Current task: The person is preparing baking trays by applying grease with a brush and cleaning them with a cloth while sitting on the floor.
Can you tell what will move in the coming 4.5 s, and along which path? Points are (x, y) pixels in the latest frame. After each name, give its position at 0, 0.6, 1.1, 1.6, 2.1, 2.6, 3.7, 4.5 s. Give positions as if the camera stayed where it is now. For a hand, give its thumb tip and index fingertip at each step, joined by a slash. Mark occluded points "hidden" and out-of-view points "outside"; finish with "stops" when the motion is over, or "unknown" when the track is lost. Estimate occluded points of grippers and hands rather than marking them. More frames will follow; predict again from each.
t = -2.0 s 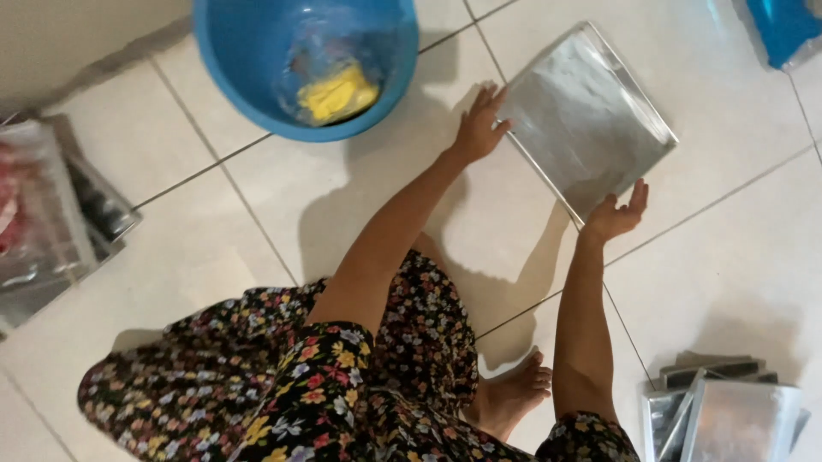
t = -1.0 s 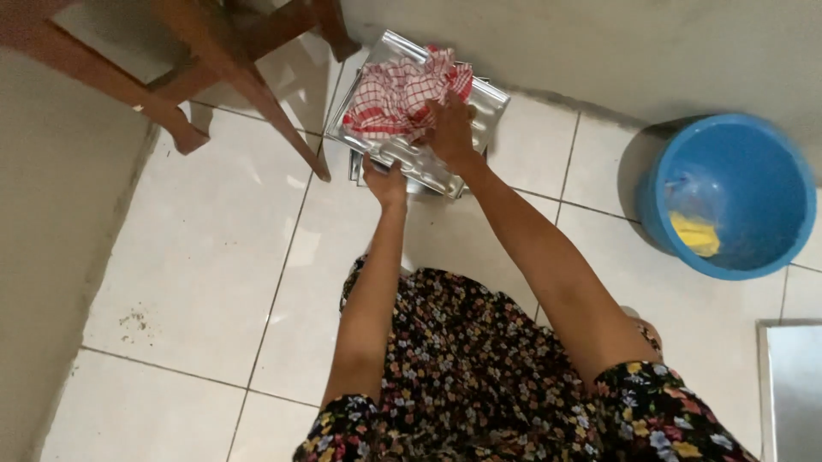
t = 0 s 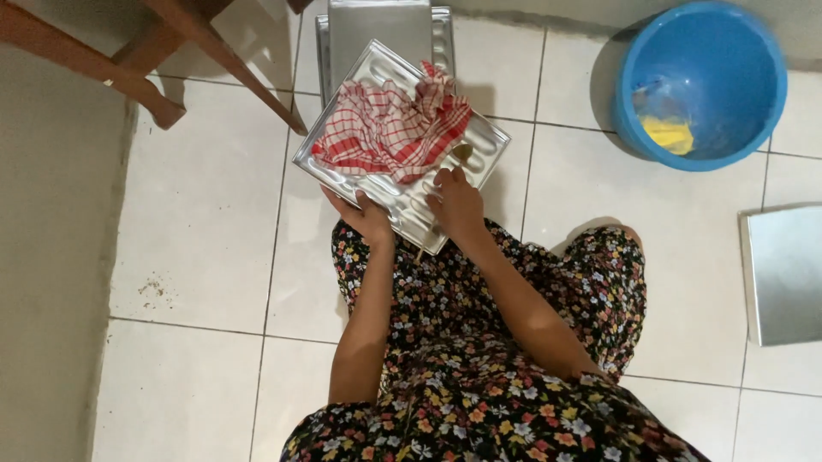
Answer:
metal baking tray with oval molds: (402, 148) (420, 175) (431, 184) (476, 227) (512, 265) (525, 276) (504, 219) (541, 251)
red and white checkered cloth: (392, 128) (416, 151) (427, 163) (480, 173) (541, 211) (535, 221) (490, 255) (516, 212)
wooden-handled grease brush: (459, 159) (435, 2) (415, 42) (410, 88) stops
left hand: (358, 191)/(322, 184) (366, 205)/(334, 184) (370, 209)/(340, 188) (417, 227)/(389, 201) (450, 247)/(427, 218) (468, 252)/(447, 221) (441, 215)/(450, 207) (482, 242)/(460, 209)
right hand: (430, 199)/(439, 187) (445, 41)/(441, 42) (441, 61)/(425, 57) (463, 168)/(465, 147) (523, 183)/(523, 171) (528, 202)/(521, 180) (463, 261)/(451, 252) (480, 172)/(482, 162)

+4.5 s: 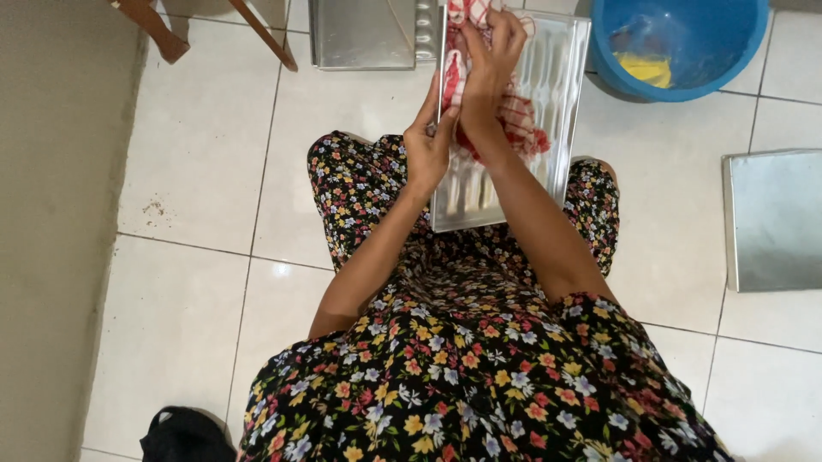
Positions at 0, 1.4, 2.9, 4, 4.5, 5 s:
metal baking tray with oval molds: (509, 118) (470, 88) (464, 81) (443, 71) (482, 46) (467, 38)
red and white checkered cloth: (488, 90) (449, 106) (450, 155) (477, 131) (482, 112) (448, 106)
left hand: (453, 113)/(432, 74) (401, 77)/(385, 48) (394, 61)/(379, 35) (368, 53)/(356, 30) (369, 68)/(392, 30) (425, 76)/(388, 40)
right hand: (452, 38)/(454, 22) (404, 113)/(405, 105) (408, 191)/(418, 167) (440, 149)/(447, 150) (448, 122)/(457, 121) (408, 136)/(425, 123)

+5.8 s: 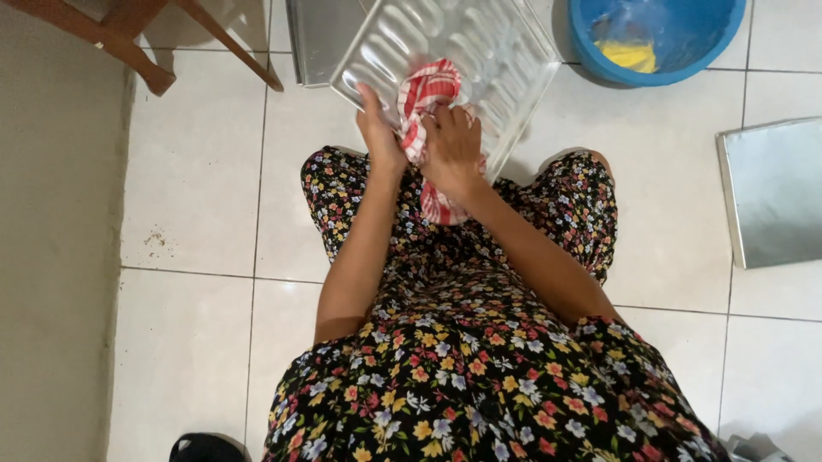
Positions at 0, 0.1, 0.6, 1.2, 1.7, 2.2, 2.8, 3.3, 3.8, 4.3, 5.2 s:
metal baking tray with oval molds: (450, 71) (419, 56) (431, 51) (449, 66) (455, 60) (477, 76) (486, 69) (478, 70) (438, 53) (424, 58) (420, 65)
red and white checkered cloth: (434, 128) (455, 138) (431, 132) (438, 109) (437, 113) (455, 74) (470, 71) (473, 65) (469, 120) (422, 138) (421, 157)
left hand: (341, 103)/(396, 55) (332, 84)/(378, 42) (389, 85)/(383, 56) (395, 97)/(375, 65) (407, 95)/(392, 64) (421, 113)/(402, 80) (427, 111)/(412, 70) (418, 98)/(403, 60) (362, 62)/(360, 35) (364, 74)/(373, 64) (329, 75)/(351, 74)
right hand: (419, 144)/(426, 123) (426, 155)/(434, 132) (413, 163)/(423, 127) (408, 115)/(420, 95) (451, 77)/(472, 57) (430, 83)/(441, 42) (440, 58)/(452, 31) (440, 72)/(457, 43) (437, 135)/(446, 127) (411, 163)/(418, 147) (412, 179)/(415, 151)

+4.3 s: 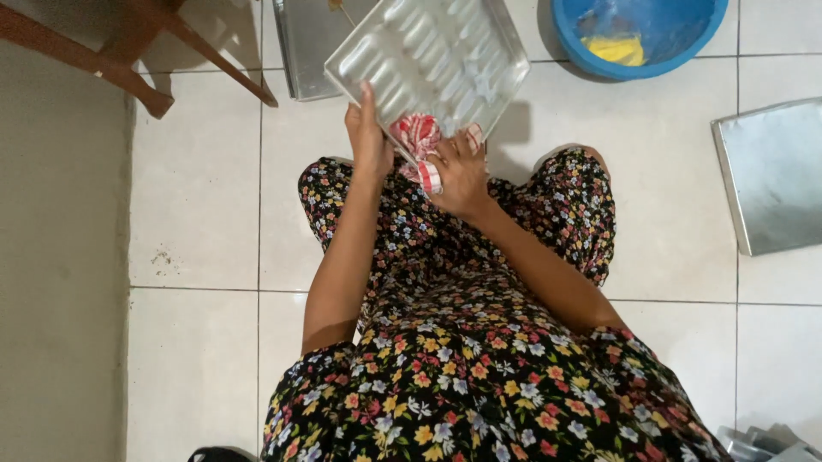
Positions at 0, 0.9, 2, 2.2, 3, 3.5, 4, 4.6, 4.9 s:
metal baking tray with oval molds: (428, 71) (424, 77) (465, 93) (458, 88) (466, 87) (483, 102) (464, 88) (465, 75) (446, 63)
red and white checkered cloth: (430, 148) (430, 165) (493, 105) (442, 140) (496, 116) (461, 146) (444, 150) (446, 117) (454, 72)
left hand: (371, 90)/(379, 80) (337, 93)/(359, 91) (419, 149)/(397, 111) (416, 149)/(397, 112) (426, 150)/(403, 110) (425, 142)/(409, 105) (406, 130)/(390, 91) (402, 130)/(388, 87) (394, 120)/(373, 80)
right hand: (421, 172)/(427, 156) (423, 187)/(425, 160) (462, 117)/(494, 86) (421, 151)/(430, 112) (491, 115)/(518, 88) (425, 139)/(438, 103) (413, 174)/(411, 128) (428, 135)/(415, 115) (440, 100)/(456, 59)

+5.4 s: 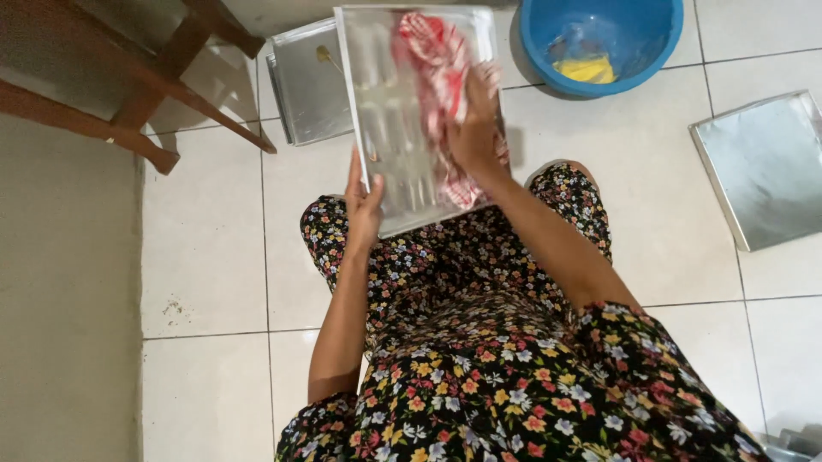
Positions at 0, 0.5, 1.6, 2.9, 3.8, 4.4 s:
metal baking tray with oval molds: (423, 115) (411, 125) (439, 170) (473, 154) (469, 164) (471, 163)
red and white checkered cloth: (450, 100) (453, 105) (532, 212) (474, 299) stops
wooden-handled grease brush: (329, 59) (329, 59) (329, 59) (327, 73) (625, 25) (620, 28)
left hand: (381, 176)/(356, 143) (375, 180)/(348, 153) (409, 199)/(390, 177) (436, 189)/(420, 174) (430, 210)/(414, 180) (432, 211)/(416, 186)
right hand: (443, 111)/(462, 76) (446, 106)/(454, 69) (518, 194)/(513, 192) (366, 120)/(363, 111) (662, 49)/(661, 43) (645, 38)/(648, 38)

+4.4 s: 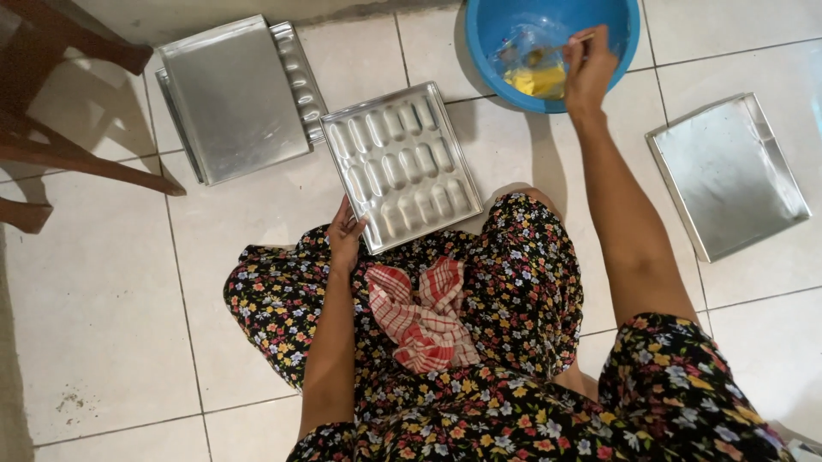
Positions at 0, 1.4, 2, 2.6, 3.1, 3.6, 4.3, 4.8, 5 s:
wooden-handled grease brush: (557, 49) (523, 57) (519, 73) (522, 61) (527, 72) (414, 121) (353, 142) stops
right hand: (569, 38)/(573, 39) (548, 50)/(551, 53) (543, 63)/(544, 64) (541, 68)/(543, 65) (554, 64)/(555, 63) (449, 155)/(435, 134) (375, 171)/(365, 159) stops

